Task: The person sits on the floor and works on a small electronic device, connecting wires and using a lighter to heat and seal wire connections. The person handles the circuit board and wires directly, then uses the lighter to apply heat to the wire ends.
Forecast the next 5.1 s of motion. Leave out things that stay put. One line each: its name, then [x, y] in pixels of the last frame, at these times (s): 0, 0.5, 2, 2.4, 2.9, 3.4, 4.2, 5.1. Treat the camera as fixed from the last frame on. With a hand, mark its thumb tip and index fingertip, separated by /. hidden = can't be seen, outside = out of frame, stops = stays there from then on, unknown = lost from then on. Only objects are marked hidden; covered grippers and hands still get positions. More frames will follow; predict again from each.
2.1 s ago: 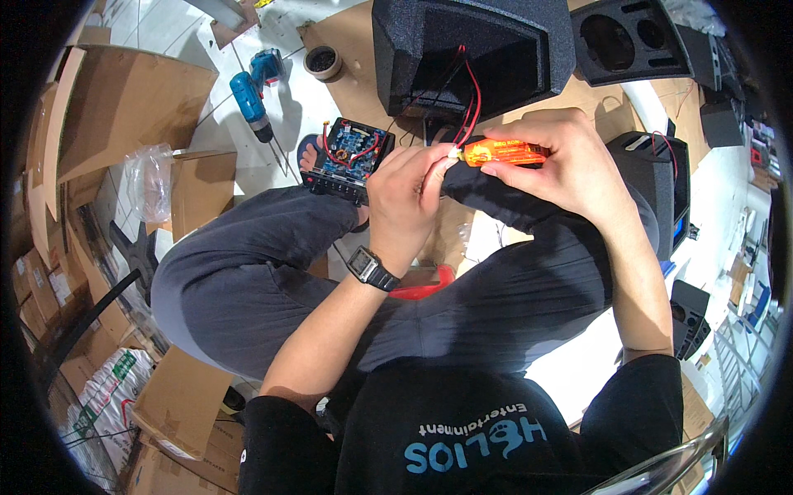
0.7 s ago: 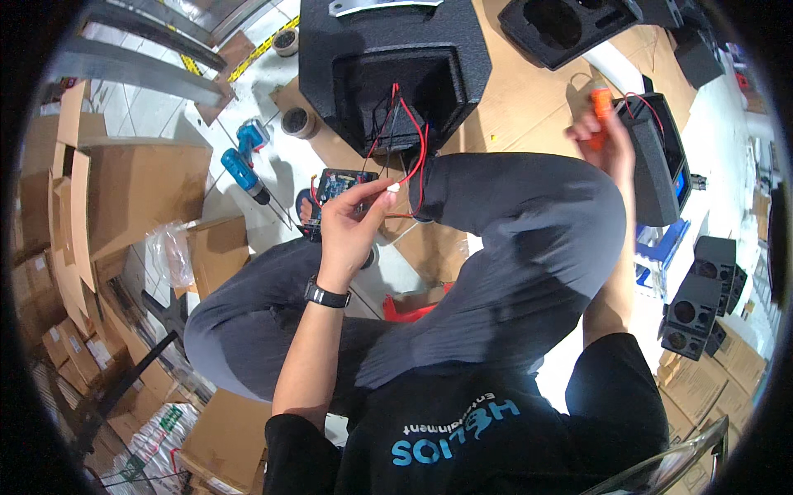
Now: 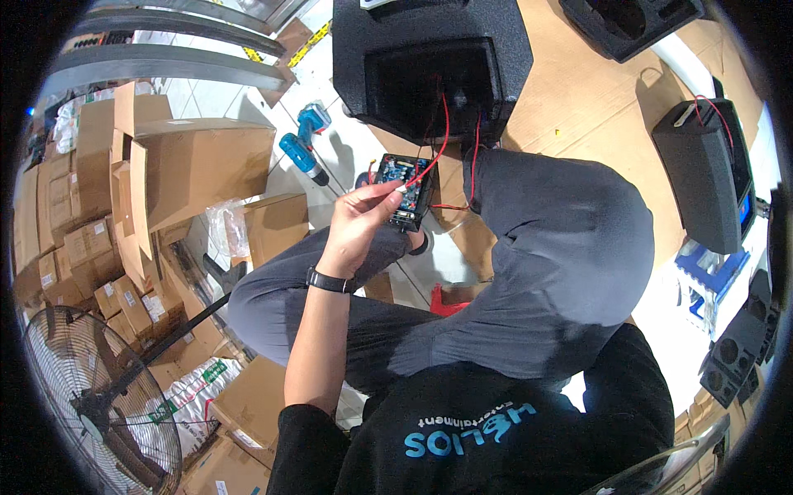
blue circuit board in black housing: [405, 189] [405, 189] [399, 189] [407, 183] [402, 183] [394, 217] [401, 229] [392, 222]
red and black wire with white connector: [444, 146] [458, 141] [419, 119] [421, 123] [414, 120] [404, 118] [428, 122] [434, 141]
left hand: [398, 198]/[402, 185] [423, 193]/[436, 188] [422, 217]/[354, 192] [375, 187]/[366, 178] [371, 190]/[359, 200] [352, 203]/[348, 206] [330, 232]/[359, 226] [340, 236]/[347, 229]
right hand: [574, 244]/[575, 246] [612, 131]/[605, 125] [394, 166]/[413, 166] [400, 172]/[407, 168] [394, 171]/[401, 163] [380, 158]/[386, 162] [420, 160]/[423, 154] [425, 193]/[426, 188]

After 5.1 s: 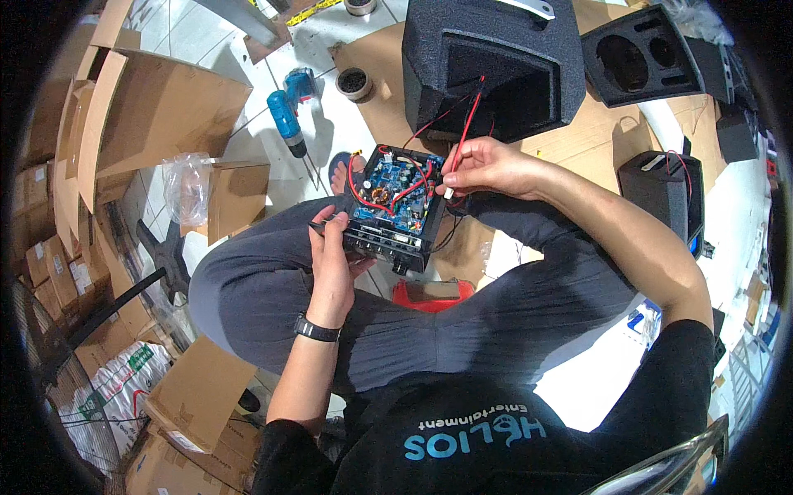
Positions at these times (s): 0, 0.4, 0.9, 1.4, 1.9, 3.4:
blue circuit board in black housing: [394, 207] [396, 206] [402, 201] [426, 205] [431, 207] [432, 209]
left hand: [339, 213]/[337, 207] [339, 214]/[340, 209] [345, 210]/[347, 206] [373, 201]/[381, 209] [375, 190]/[397, 210] [378, 197]/[397, 213]
right hand: [445, 182]/[441, 178] [444, 173]/[444, 166] [442, 177]/[442, 166] [448, 200]/[452, 191] [451, 202]/[455, 193] [458, 214]/[460, 203]

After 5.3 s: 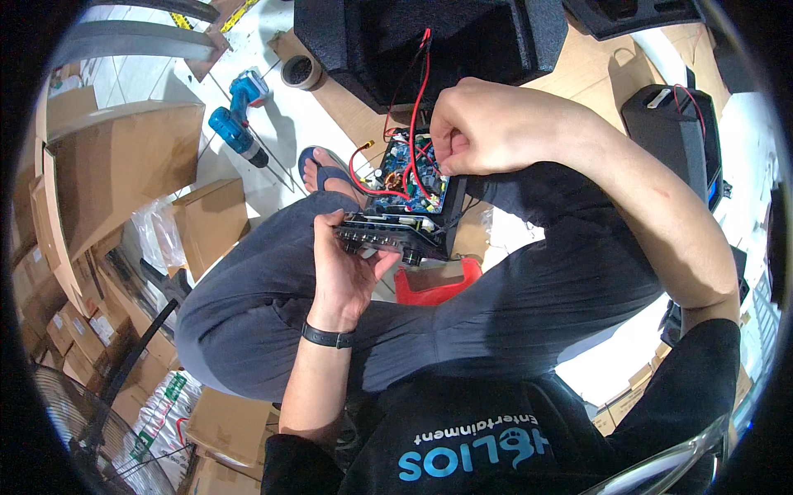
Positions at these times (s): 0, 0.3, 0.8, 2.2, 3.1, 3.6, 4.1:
blue circuit board in black housing: [406, 198] [404, 203] [406, 213] [413, 222] [405, 225] [393, 205] [390, 176]
red and black wire with white connector: [415, 116] [419, 102] [427, 97] [449, 109] [439, 112] [435, 83] [402, 104]
left hand: [335, 207]/[371, 213] [335, 204]/[375, 214] [340, 201]/[383, 215] [352, 204]/[368, 209] [354, 201]/[366, 205] [359, 188]/[338, 192] [384, 144]/[328, 150]
right hand: [448, 167]/[455, 153] [434, 183]/[421, 178] [438, 196]/[429, 191] [443, 223]/[449, 219] [430, 219]/[430, 214] [392, 194]/[374, 180] [398, 130]/[370, 94]

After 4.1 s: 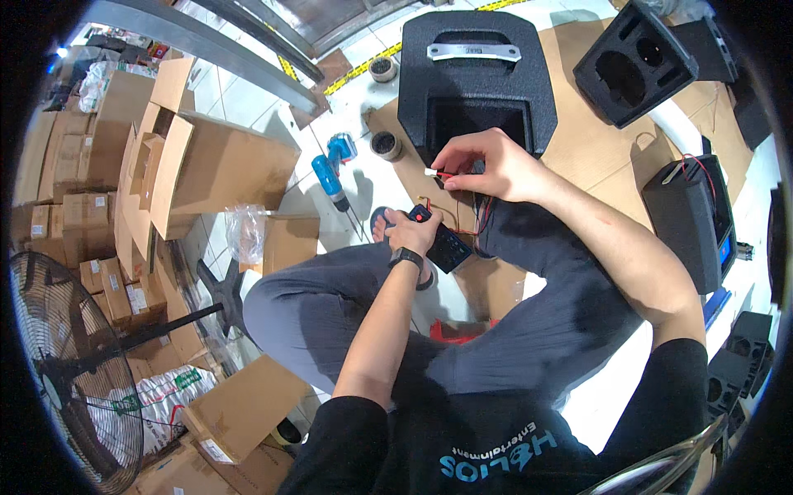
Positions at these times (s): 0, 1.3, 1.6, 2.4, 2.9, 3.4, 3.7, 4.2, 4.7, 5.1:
blue circuit board in black housing: [441, 241] [422, 233] [417, 239] [386, 229] stops
red and black wire with white connector: [454, 176] [464, 153] [465, 153] [462, 150] [471, 135] [474, 133] [464, 132] [466, 136] [443, 152] [440, 161]
left hand: [440, 213]/[397, 212] [420, 204]/[383, 215] [398, 214]/[370, 227] [451, 155]/[455, 131] [472, 146]/[465, 118] [476, 141]/[471, 128] [473, 140]/[469, 130] [474, 145]/[469, 134] [436, 140]/[425, 132] [413, 150]/[406, 138]
right hand: [449, 189]/[435, 166] [452, 156]/[461, 145] [453, 157]/[461, 144] [460, 146]/[473, 132] [473, 138]/[484, 112] [494, 118]/[498, 94] [467, 143]/[455, 105] [467, 141]/[469, 112] [568, 108]/[585, 98] [592, 179]/[593, 183]

